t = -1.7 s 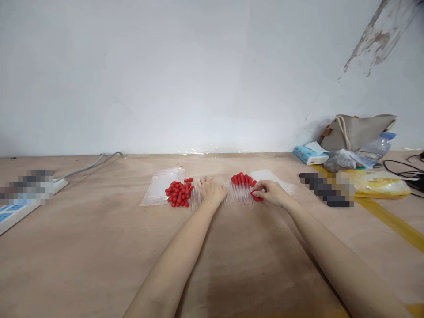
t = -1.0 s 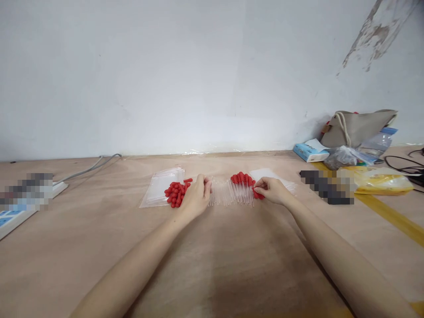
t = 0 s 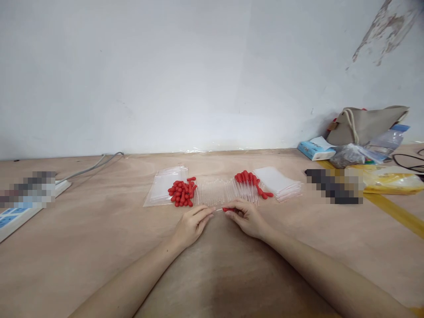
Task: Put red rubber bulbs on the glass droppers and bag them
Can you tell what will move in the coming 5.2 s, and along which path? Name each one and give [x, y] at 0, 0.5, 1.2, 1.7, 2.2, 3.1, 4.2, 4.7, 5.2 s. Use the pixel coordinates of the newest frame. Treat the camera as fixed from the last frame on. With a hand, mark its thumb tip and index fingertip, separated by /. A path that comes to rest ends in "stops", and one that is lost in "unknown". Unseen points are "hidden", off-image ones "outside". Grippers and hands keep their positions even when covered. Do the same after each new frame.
red rubber bulb: [227, 209] [228, 215] [232, 214] [229, 217] [242, 184] hidden hidden hidden hidden
clear glass dropper tube: [213, 210] [214, 215] [217, 216] [216, 218] [234, 201] hidden hidden hidden hidden
red rubber bulb: [260, 191] [260, 191] [260, 191] [260, 191] [260, 190] [260, 188] [239, 201] [236, 202] [230, 211]
clear glass dropper tube: hidden hidden hidden hidden hidden hidden hidden [218, 188] [214, 213]
left hand: [209, 216]/[217, 209] [210, 219]/[220, 215] [212, 220]/[215, 215] [214, 222]/[217, 221] [218, 223]/[221, 206] [217, 222]/[222, 217] [222, 187]/[216, 188] [218, 182]/[215, 187] [210, 216]/[214, 213]
right hand: [228, 212]/[222, 209] [227, 218]/[222, 217] [230, 217]/[227, 216] [226, 221]/[224, 219] [240, 185]/[238, 183] [258, 184]/[262, 186] [239, 205]/[237, 200] [237, 205]/[232, 199] [232, 213]/[225, 212]

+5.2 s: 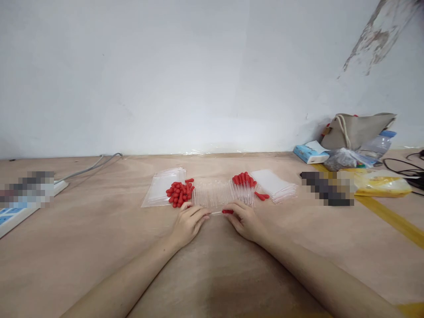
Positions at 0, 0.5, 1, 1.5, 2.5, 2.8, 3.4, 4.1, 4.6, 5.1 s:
red rubber bulb: [227, 212] [226, 214] [226, 214] [224, 217] [250, 169] [243, 173] hidden hidden hidden hidden
clear glass dropper tube: [211, 214] [211, 214] [212, 216] [211, 219] [248, 186] [243, 189] hidden hidden hidden hidden
red rubber bulb: [259, 196] [259, 196] [259, 196] [259, 196] [259, 196] [258, 195] [257, 194] [262, 183] [261, 179] [227, 203]
left hand: [208, 216]/[211, 214] [208, 218]/[212, 215] [209, 220]/[214, 217] [211, 221]/[214, 220] [216, 226]/[220, 220] [216, 226]/[220, 220] [215, 226]/[220, 220] [215, 191]/[211, 190] [215, 187]/[210, 189] [203, 209]/[207, 209]
right hand: [229, 214]/[222, 213] [227, 218]/[221, 214] [226, 218]/[223, 218] [223, 220]/[220, 219] [245, 170]/[247, 171] [237, 171]/[241, 171] [258, 195]/[262, 193] [261, 185]/[264, 186] [255, 181]/[259, 182] [225, 206]/[221, 204]

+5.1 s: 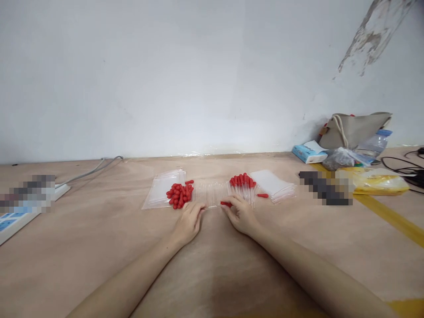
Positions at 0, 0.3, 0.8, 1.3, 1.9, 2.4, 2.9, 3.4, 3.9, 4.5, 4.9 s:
red rubber bulb: [225, 203] [223, 206] [223, 209] [222, 213] [221, 211] [249, 166] hidden hidden hidden hidden hidden
clear glass dropper tube: [207, 208] [208, 207] [210, 210] [209, 214] [211, 213] [243, 182] hidden hidden hidden hidden hidden
red rubber bulb: [263, 195] [263, 195] [263, 195] [263, 195] [263, 195] [263, 195] [263, 195] [262, 193] [259, 180] [224, 203] [223, 207]
left hand: [202, 210]/[207, 209] [205, 211]/[209, 210] [203, 215]/[212, 213] [205, 217]/[214, 216] [210, 216]/[216, 215] [213, 217]/[216, 211] [213, 218]/[216, 219] [218, 188]/[214, 189] [214, 189]/[209, 188] [205, 210]/[208, 207] [204, 212]/[211, 207]
right hand: [225, 206]/[220, 204] [223, 210]/[217, 205] [223, 212]/[217, 210] [223, 217]/[218, 216] [220, 215]/[215, 212] [243, 166]/[244, 164] [252, 176]/[254, 176] [261, 196]/[262, 196] [257, 182]/[259, 183] [223, 206]/[218, 204] [222, 211]/[217, 208]

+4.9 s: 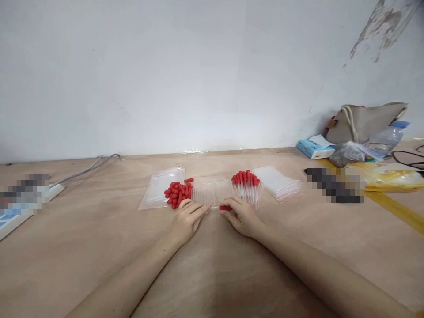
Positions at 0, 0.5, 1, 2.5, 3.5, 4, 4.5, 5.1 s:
red rubber bulb: [225, 208] [226, 212] [225, 216] hidden hidden hidden hidden hidden
red rubber bulb: hidden hidden hidden hidden [179, 199] [178, 196] [206, 223] [206, 216]
clear glass dropper tube: hidden hidden hidden hidden [228, 197] [227, 208] [230, 205] [222, 215]
left hand: [205, 212]/[212, 207] [207, 216]/[214, 212] [209, 218]/[217, 214] [213, 221]/[218, 218] [189, 194]/[183, 193] [185, 191]/[182, 191] [207, 228]/[207, 219] [207, 219]/[209, 218]
right hand: [224, 211]/[219, 208] [225, 215]/[220, 214] [222, 220]/[219, 217] [260, 186]/[266, 181] [236, 200]/[224, 196] [230, 213]/[223, 207] [234, 210]/[225, 202] [228, 219]/[218, 213]

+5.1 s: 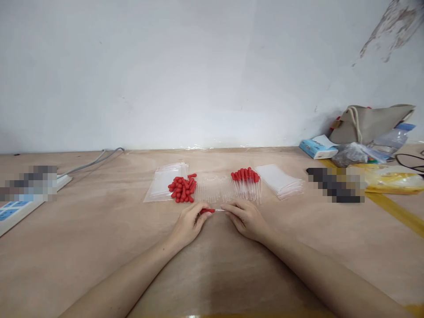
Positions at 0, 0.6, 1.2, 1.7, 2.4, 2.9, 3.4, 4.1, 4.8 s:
red rubber bulb: [208, 210] [211, 216] [211, 219] [234, 173] hidden hidden hidden hidden hidden
clear glass dropper tube: [224, 210] [223, 215] [223, 218] [241, 188] hidden hidden hidden hidden hidden
red rubber bulb: [192, 176] [192, 176] [192, 176] [192, 176] [192, 176] [192, 176] [194, 172] [197, 164] [208, 207]
clear glass dropper tube: hidden hidden hidden hidden hidden hidden hidden [236, 180] [224, 204]
left hand: [210, 213]/[211, 212] [212, 218]/[217, 217] [213, 221]/[217, 220] [209, 213]/[211, 200] [209, 215]/[212, 213] [209, 215]/[213, 213] [197, 172]/[196, 173] [204, 168]/[203, 168] [209, 209]/[209, 204]
right hand: [229, 214]/[220, 208] [226, 216]/[216, 213] [224, 220]/[216, 218] [244, 188]/[239, 184] [248, 177]/[247, 176] [261, 184]/[265, 192] [261, 180]/[265, 183] [239, 183]/[235, 181] [231, 209]/[226, 208]

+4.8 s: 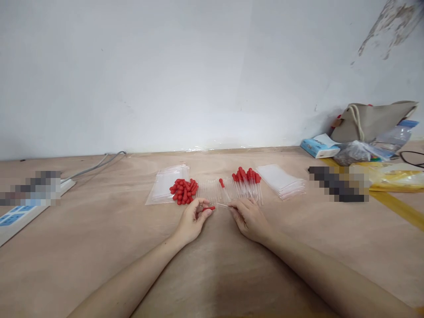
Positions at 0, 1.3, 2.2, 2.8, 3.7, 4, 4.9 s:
red rubber bulb: [210, 208] [210, 217] [267, 174] [261, 177] stops
clear glass dropper tube: [226, 206] [225, 216] [276, 184] [269, 188] stops
red rubber bulb: hidden hidden hidden hidden hidden [191, 183] [219, 211]
left hand: [211, 210]/[210, 205] [215, 217]/[218, 219] [208, 212]/[210, 202] [211, 214]/[214, 212] [198, 191]/[195, 190] [198, 187]/[196, 190] [220, 214]/[225, 212]
right hand: [233, 210]/[228, 209] [231, 216]/[225, 216] [274, 182]/[273, 184] [262, 181]/[266, 185] [258, 177]/[262, 180] unknown

